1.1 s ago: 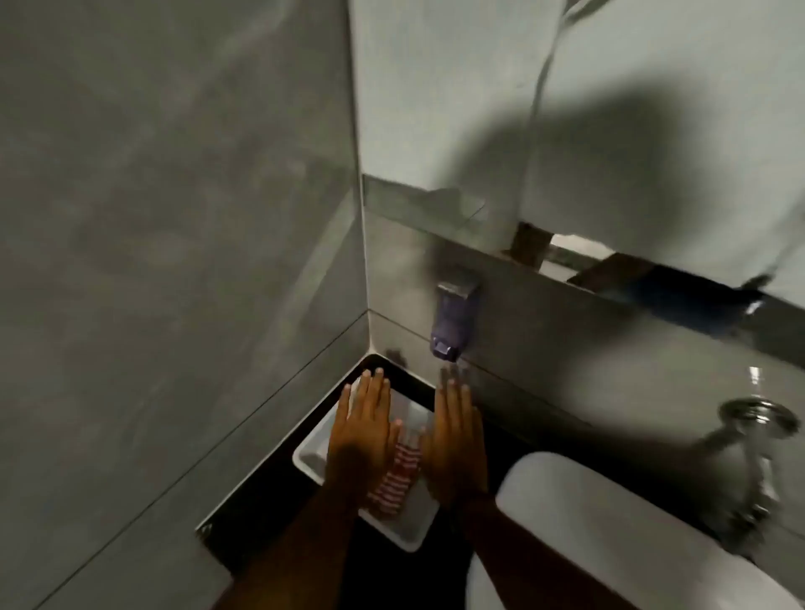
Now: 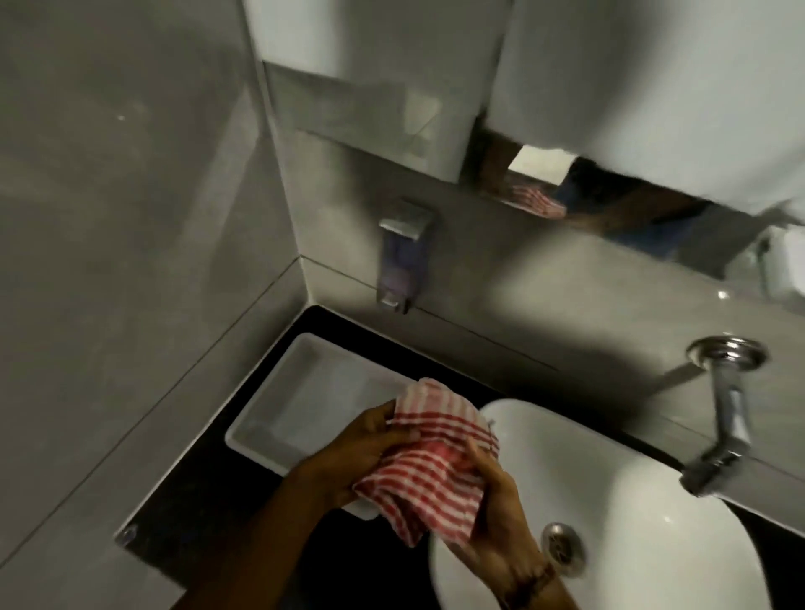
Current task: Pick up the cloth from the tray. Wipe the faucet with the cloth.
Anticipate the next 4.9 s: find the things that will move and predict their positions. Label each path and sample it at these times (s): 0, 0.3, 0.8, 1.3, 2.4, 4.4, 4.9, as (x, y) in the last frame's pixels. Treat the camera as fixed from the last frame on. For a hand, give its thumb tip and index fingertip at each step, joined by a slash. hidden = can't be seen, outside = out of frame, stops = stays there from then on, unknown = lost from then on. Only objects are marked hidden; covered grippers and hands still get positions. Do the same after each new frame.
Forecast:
red and white checked cloth: (430, 463) (634, 589) (783, 357) (750, 352) (746, 373) (700, 398) (530, 443)
left hand: (424, 431)/(429, 407) (526, 473)/(498, 427) (525, 508)/(487, 437) (530, 499)/(496, 439) unknown
right hand: (446, 440)/(417, 440) (646, 532)/(610, 520) (771, 357)/outside (700, 359)/(776, 359) (682, 385)/(705, 351) (735, 360)/(714, 384) unknown

